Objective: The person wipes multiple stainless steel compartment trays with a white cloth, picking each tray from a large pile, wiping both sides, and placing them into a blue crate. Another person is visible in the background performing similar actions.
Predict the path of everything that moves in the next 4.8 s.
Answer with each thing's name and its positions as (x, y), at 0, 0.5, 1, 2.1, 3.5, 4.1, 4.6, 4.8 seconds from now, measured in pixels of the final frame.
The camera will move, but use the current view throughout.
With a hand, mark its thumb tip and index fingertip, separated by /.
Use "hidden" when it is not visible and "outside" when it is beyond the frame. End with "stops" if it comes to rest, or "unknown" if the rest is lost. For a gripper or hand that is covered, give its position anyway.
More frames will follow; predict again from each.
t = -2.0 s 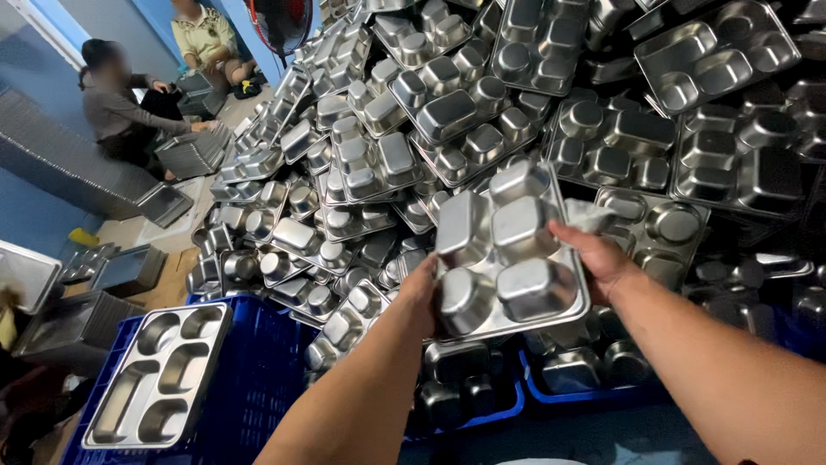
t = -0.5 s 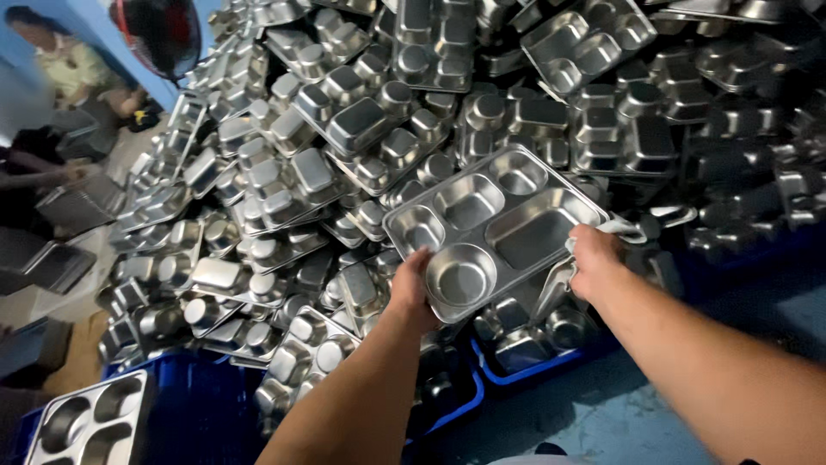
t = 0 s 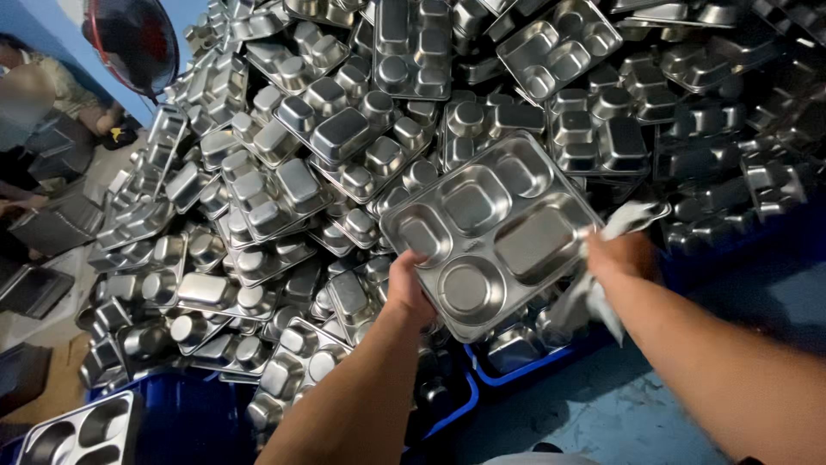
white cloth: (609, 258) (511, 238) (557, 227) (468, 325) (517, 237) (575, 232) (594, 225) (614, 239)
steel compartment tray: (490, 235) (492, 248) (507, 277) (503, 247) (507, 189) (492, 234) (507, 221) (511, 244)
left hand: (423, 253)/(451, 249) (429, 256)/(443, 258) (431, 266)/(456, 266) (425, 217)/(441, 222) (457, 267)/(457, 227) (441, 257)/(442, 228) (404, 251)/(432, 244) (377, 233)/(425, 228)
right hand: (579, 233)/(604, 238) (498, 257)/(507, 263) (536, 220)/(563, 214) (455, 322)/(449, 296) (611, 156)/(533, 183) (587, 191)/(579, 199) (625, 169)/(610, 173) (622, 174)/(620, 185)

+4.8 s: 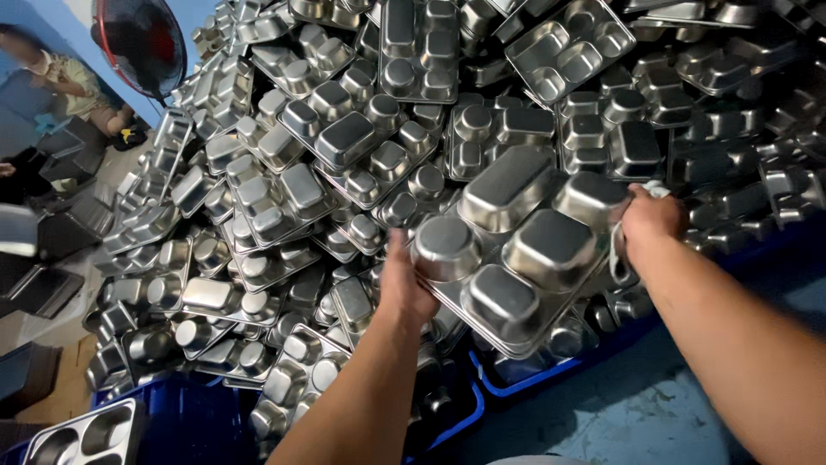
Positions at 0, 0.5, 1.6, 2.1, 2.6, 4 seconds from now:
white cloth: (625, 245) (509, 244) (557, 259) (600, 215) (588, 297) (486, 286)
steel compartment tray: (519, 248) (503, 231) (493, 262) (502, 286) (463, 303) (388, 307)
left hand: (384, 234)/(432, 230) (404, 212)/(441, 220) (389, 252)/(393, 240) (388, 256)/(412, 258) (389, 241)/(408, 248) (304, 312)/(336, 307)
right hand: (634, 180)/(631, 191) (448, 280)/(453, 236) (576, 215)/(551, 227) (586, 261)/(584, 244) (579, 296)/(577, 294) (474, 283)/(495, 272)

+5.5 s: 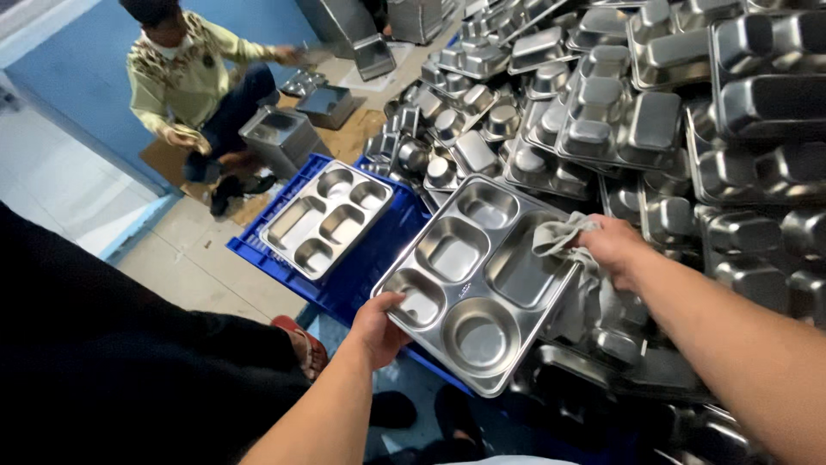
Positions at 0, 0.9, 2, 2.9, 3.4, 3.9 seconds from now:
white cloth: (570, 252) (492, 187) (476, 220) outside outside (809, 398)
steel compartment tray: (480, 278) (403, 197) (308, 196) hidden hidden hidden
left hand: (399, 293)/(413, 291) (338, 218)/(349, 210) (458, 207)/(472, 217) outside outside outside
right hand: (565, 239)/(566, 229) (494, 183)/(509, 164) (497, 173)/(464, 192) outside outside outside

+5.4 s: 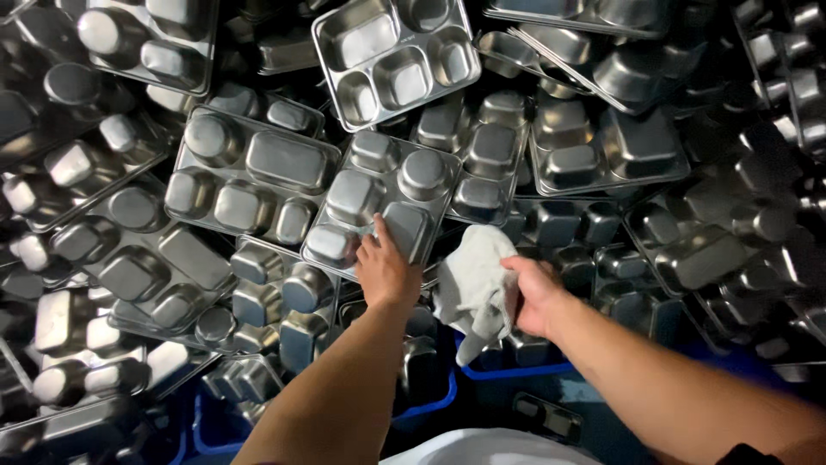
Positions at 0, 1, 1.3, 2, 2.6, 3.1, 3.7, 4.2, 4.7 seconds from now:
white cloth: (475, 287) (504, 146) (522, 56) (324, 27) (381, 132) (455, 209) (563, 149) (712, 45) (724, 109)
steel compartment tray: (383, 207) (530, 233) (561, 283) (446, 175) (335, 116) (350, 82) (516, 154) (608, 155) (598, 175)
left hand: (421, 267)/(373, 214) (427, 161)/(437, 140) (461, 198)/(515, 200) (322, 48)/(406, 39) (294, 20)/(359, 18) (291, 3)/outside (435, 88)/(486, 77) (439, 121)/(476, 82) (454, 155)/(512, 101)
right hand: (502, 258)/(482, 264) (562, 75)/(532, 86) (545, 27)/(548, 22) (377, 108)/(367, 2) (400, 210)/(391, 120) (426, 206)/(433, 171) (536, 208)/(565, 114) (648, 128)/(706, 63) (732, 69)/(692, 87)

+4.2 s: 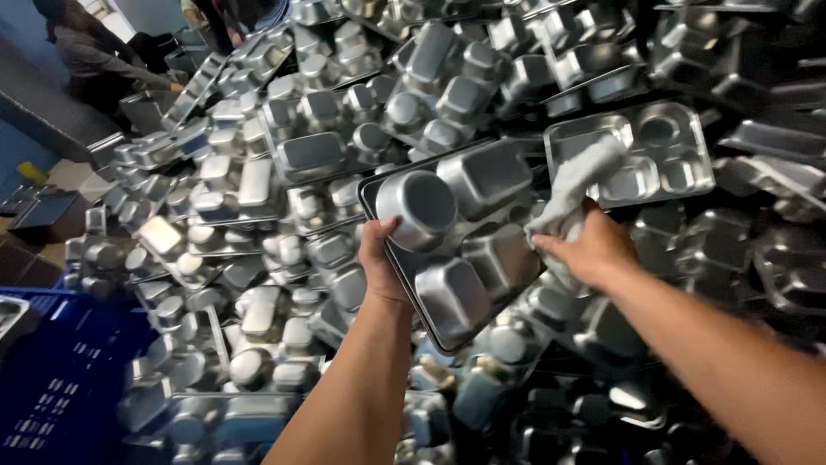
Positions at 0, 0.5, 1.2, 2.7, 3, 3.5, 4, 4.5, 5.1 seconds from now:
white cloth: (572, 194) (597, 234) (601, 243) outside outside (516, 381) (298, 390) (139, 356) (83, 416)
steel compartment tray: (458, 239) (487, 262) (493, 293) (519, 389) (472, 396) (368, 433) (281, 408) (151, 425) (127, 408)
left hand: (387, 220)/(416, 201) (389, 238)/(433, 213) (390, 252)/(439, 225) (424, 336)/(462, 331) (377, 344)/(436, 342) (299, 337)/(349, 346) (252, 305)/(297, 328) (144, 306)/(196, 335) (68, 295)/(136, 337)
right hand: (541, 241)/(574, 204) (594, 209)/(577, 219) (588, 196)/(559, 217) (444, 459)/(454, 430) outside (441, 409)/(482, 398) (257, 374)/(287, 376) (84, 389)/(120, 372) outside/(75, 456)

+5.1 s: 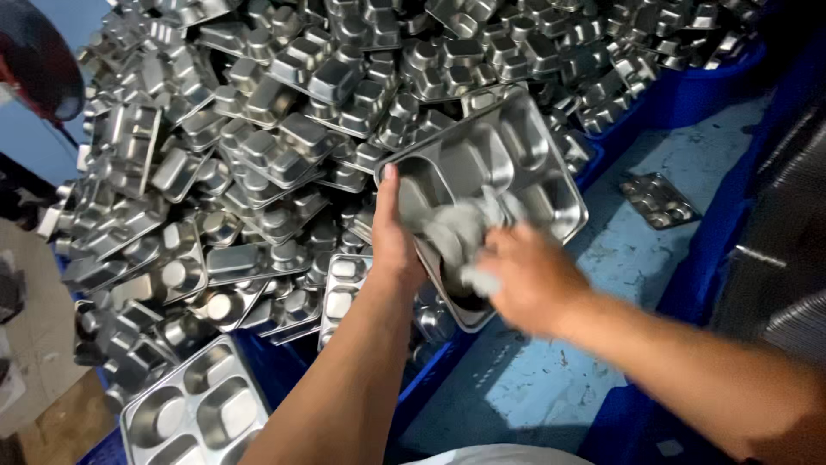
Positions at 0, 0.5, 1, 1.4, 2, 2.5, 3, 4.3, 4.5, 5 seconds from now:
white cloth: (467, 232) (463, 223) (393, 411) (377, 389) (425, 316) (507, 287) (489, 258) (479, 181) (483, 148) (537, 122)
steel compartment tray: (480, 200) (346, 272) (286, 414) (251, 436) (228, 415) stops
steel compartment tray: (506, 269) (506, 269) (506, 269) (506, 269) (506, 269) (456, 299) (471, 271) (406, 174) (439, 162) (489, 120)
left hand: (393, 170)/(440, 169) (241, 309)/(279, 285) (200, 344)/(164, 347) (270, 401)/(253, 402) (428, 300)/(428, 301) (429, 317)/(413, 317) (483, 245)/(482, 241) (326, 128)/(372, 131) (359, 121)/(398, 131) (452, 95)/(489, 114)
right hand: (490, 261)/(488, 256) (461, 198)/(453, 195) (363, 378)/(370, 360) (378, 356)/(376, 347) (471, 292)/(484, 306) (512, 274)/(506, 287) (501, 222)/(481, 241) (481, 177)/(488, 158) (471, 176)/(479, 134) (543, 97)/(517, 101)

